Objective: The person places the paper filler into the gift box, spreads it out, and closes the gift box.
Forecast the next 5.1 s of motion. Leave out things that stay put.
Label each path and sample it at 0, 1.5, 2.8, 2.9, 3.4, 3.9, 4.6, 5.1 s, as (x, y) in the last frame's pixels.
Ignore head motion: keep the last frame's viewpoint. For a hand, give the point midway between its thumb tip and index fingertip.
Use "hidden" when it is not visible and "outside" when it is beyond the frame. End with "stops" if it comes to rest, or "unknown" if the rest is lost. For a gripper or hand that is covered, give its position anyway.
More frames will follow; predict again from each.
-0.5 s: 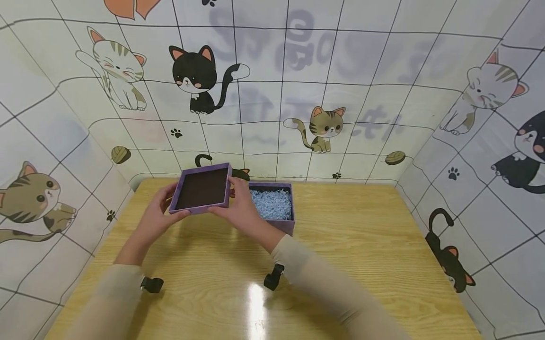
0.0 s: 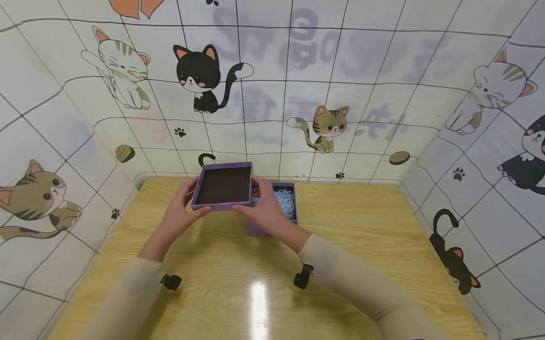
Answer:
purple gift box lid with bow: (223, 187) (273, 193) (277, 194) (278, 194) (278, 191) (279, 186) (276, 190) (275, 193)
left hand: (209, 193) (252, 200) (254, 191) (254, 190) (253, 191) (255, 188) (254, 188) (257, 196)
right hand: (245, 190) (297, 201) (306, 196) (307, 195) (306, 194) (306, 188) (303, 189) (299, 197)

